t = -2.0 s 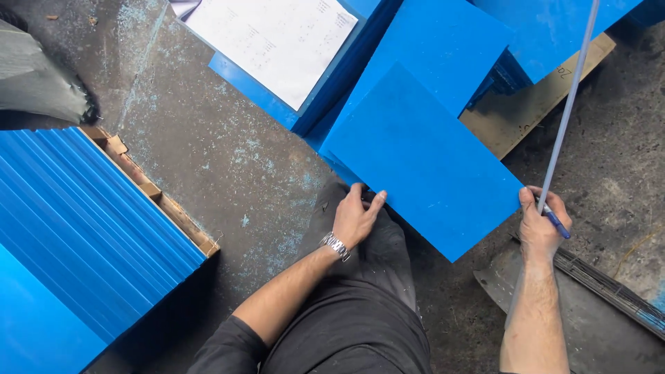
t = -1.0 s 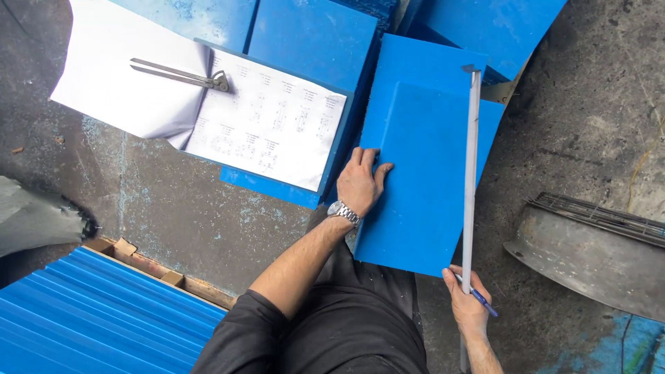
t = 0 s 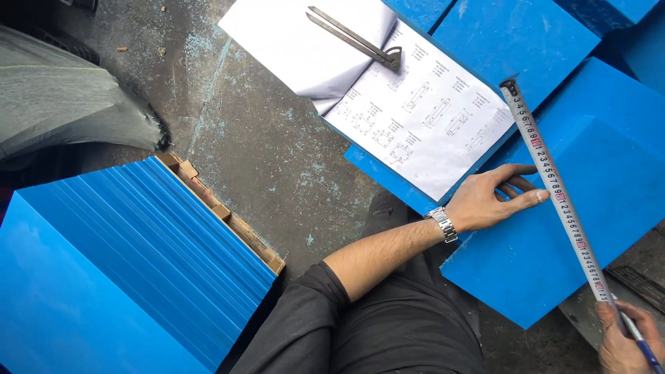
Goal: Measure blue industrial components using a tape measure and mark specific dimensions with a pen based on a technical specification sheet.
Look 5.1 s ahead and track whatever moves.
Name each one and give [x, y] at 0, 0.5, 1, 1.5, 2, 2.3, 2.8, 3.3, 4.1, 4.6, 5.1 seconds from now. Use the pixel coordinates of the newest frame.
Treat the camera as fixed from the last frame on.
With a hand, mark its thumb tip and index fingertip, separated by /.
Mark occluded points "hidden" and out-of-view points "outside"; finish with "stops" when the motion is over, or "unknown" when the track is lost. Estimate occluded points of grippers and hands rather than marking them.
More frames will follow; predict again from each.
steel tape measure: [559, 195] [564, 202] [566, 207] [557, 198] [604, 232] [609, 196] [593, 188] [586, 184] [581, 186] [597, 178] [596, 176]
blue and silver pen: [636, 335] [663, 314] [641, 299] [630, 289] [651, 284] outside [658, 230] [656, 227] [659, 231] stops
left hand: [538, 201]/[531, 173] [521, 167]/[522, 167] [538, 187]/[541, 189] [538, 189]/[540, 192] [534, 195]/[527, 189] [564, 193]/[564, 168] [570, 158]/[552, 142] [569, 162]/[553, 143] [565, 171]/[556, 151] [566, 152]/[535, 143] [570, 147]/[540, 146]
right hand: [601, 305]/[620, 308] [641, 296]/[645, 297] [650, 263]/[645, 251] [618, 257]/[631, 253] [628, 261]/[641, 260] [639, 220]/[653, 221] [624, 210]/[644, 210] [621, 207]/[645, 207] [624, 210]/[648, 210] stops

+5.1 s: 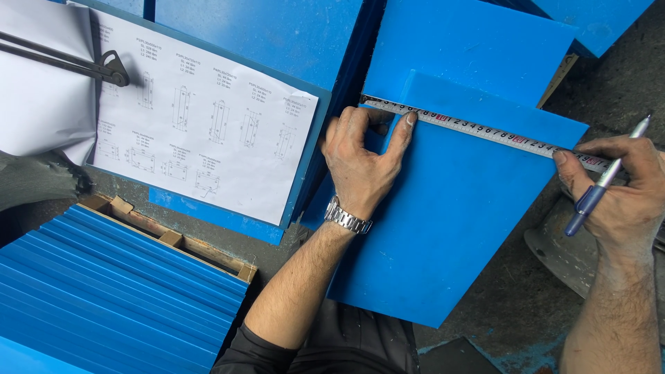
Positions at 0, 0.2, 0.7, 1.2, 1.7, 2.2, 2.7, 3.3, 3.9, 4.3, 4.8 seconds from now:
steel tape measure: [490, 133] [490, 134] [490, 135] [487, 135] [487, 136] [487, 138] [487, 139] [487, 137] [483, 137] [470, 138] [469, 136]
left hand: [414, 120]/[386, 125] [413, 122]/[386, 126] [415, 123]/[387, 127] [413, 124]/[386, 126] [412, 123]/[385, 129] [415, 124]/[388, 129] [416, 124]/[388, 129] [415, 124]/[387, 130] [408, 122]/[389, 128] [385, 121]/[376, 126] [382, 116]/[374, 125]
right hand: [557, 156]/[590, 152] [558, 156]/[590, 151] [558, 161]/[590, 150] [562, 161]/[592, 149] [561, 162]/[590, 153] [556, 164]/[588, 156] [553, 165]/[586, 157] [552, 165]/[586, 157] [547, 163]/[581, 154] stops

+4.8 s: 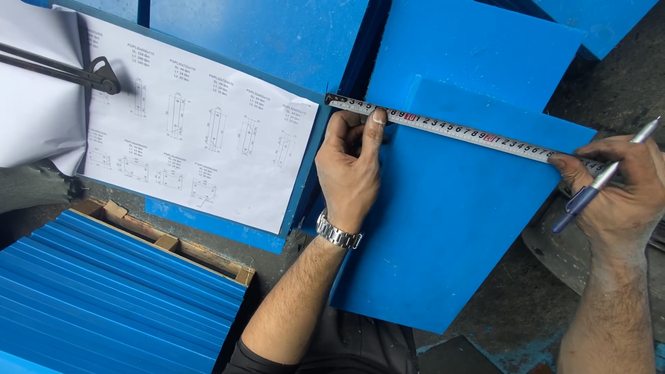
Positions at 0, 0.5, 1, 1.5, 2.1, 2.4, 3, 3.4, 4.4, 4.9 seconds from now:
steel tape measure: [472, 135] [483, 133] [484, 128] [483, 126] [483, 129] [482, 129] [482, 127] [490, 125] stops
blue and silver pen: [605, 176] [615, 185] [615, 183] [616, 182] [616, 185] [617, 184] [620, 189] [642, 182] [649, 212] [661, 215]
left hand: [381, 118]/[373, 127] [403, 112]/[391, 122] [405, 108]/[384, 106] [409, 115]/[387, 112] [410, 115]/[390, 111] [409, 114]/[389, 113] [411, 112]/[387, 115] [411, 110]/[387, 112] stops
right hand: [550, 160]/[587, 154] [568, 160]/[597, 160] [564, 162]/[599, 156] [565, 161]/[599, 157] [568, 163]/[596, 160] [566, 164]/[597, 161] [577, 160]/[615, 152] outside/[635, 156] [644, 171]/[643, 147] [655, 173]/[659, 155]

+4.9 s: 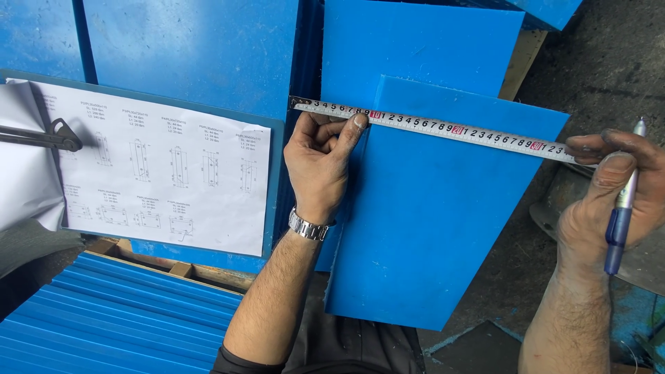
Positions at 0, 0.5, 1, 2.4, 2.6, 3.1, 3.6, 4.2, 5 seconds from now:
steel tape measure: [441, 128] [459, 136] [458, 133] [459, 127] [464, 126] [468, 126] stops
blue and silver pen: [625, 197] [617, 203] [613, 196] [614, 196] [633, 241] [549, 194] [504, 176] [486, 174] [484, 172]
right hand: [612, 155]/[615, 136] [575, 172]/[607, 150] [573, 165]/[598, 152] [570, 164]/[603, 145] [635, 165]/[626, 143] [495, 167]/[523, 146] [452, 152]/[464, 137] [435, 147]/[450, 137] [434, 145]/[448, 133]

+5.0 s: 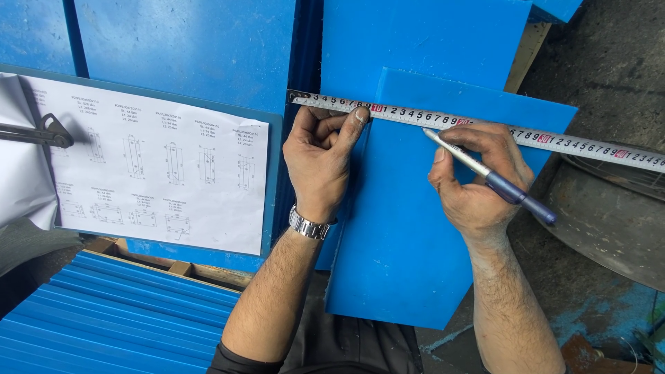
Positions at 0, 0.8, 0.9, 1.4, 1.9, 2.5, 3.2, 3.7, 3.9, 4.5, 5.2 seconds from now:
steel tape measure: [472, 124] [470, 123] [469, 124] [468, 123] [468, 123] [467, 123] [465, 128] [461, 133] [460, 131] [455, 130] [470, 132]
blue and silver pen: [487, 175] [486, 173] [487, 173] [486, 172] [485, 172] [484, 172] [534, 199] [632, 225] [618, 194] [610, 175] [635, 180]
left hand: [360, 119]/[342, 119] [360, 119]/[341, 119] [360, 118]/[341, 119] [359, 119]/[340, 119] [358, 118]/[339, 120] [357, 119]/[338, 118] [358, 122]/[340, 121] [358, 126]/[337, 130] [357, 125]/[336, 127] [353, 125]/[333, 130] [354, 125]/[338, 118]
right hand: [436, 147]/[450, 135] [436, 145]/[449, 135] [435, 146]/[450, 136] [435, 145]/[449, 134] [433, 144]/[447, 135] [432, 145]/[447, 135] [519, 169]/[529, 147] [635, 159]/[638, 134] [590, 152]/[617, 131] [571, 145]/[591, 146] [596, 154]/[612, 149]

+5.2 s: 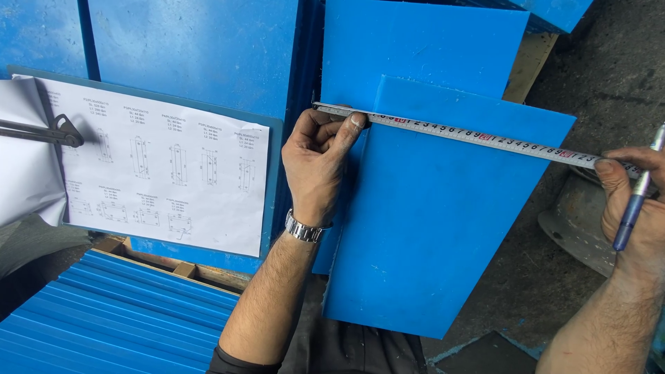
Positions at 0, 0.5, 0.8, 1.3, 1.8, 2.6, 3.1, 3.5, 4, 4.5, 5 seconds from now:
steel tape measure: [473, 137] [485, 138] [487, 141] [485, 148] [481, 148] [483, 147] [489, 152] [514, 154] [531, 160] [540, 159] [539, 159]
blue and silver pen: [640, 189] [648, 210] [651, 218] [643, 221] [645, 210] [646, 204] [642, 204] outside [557, 233] [537, 229] [536, 227]
left hand: [358, 126]/[343, 120] [367, 126]/[347, 118] [372, 137]/[337, 127] [466, 208]/[456, 160] stops
right hand: [601, 162]/[616, 157] [616, 161]/[625, 159] [625, 167]/[632, 164] [612, 174]/[623, 175] [611, 178]/[623, 172] [605, 176]/[622, 175] [588, 176]/[618, 176] [613, 175]/[645, 163] [519, 194]/[539, 185] [509, 182]/[527, 179] [507, 180]/[524, 175]

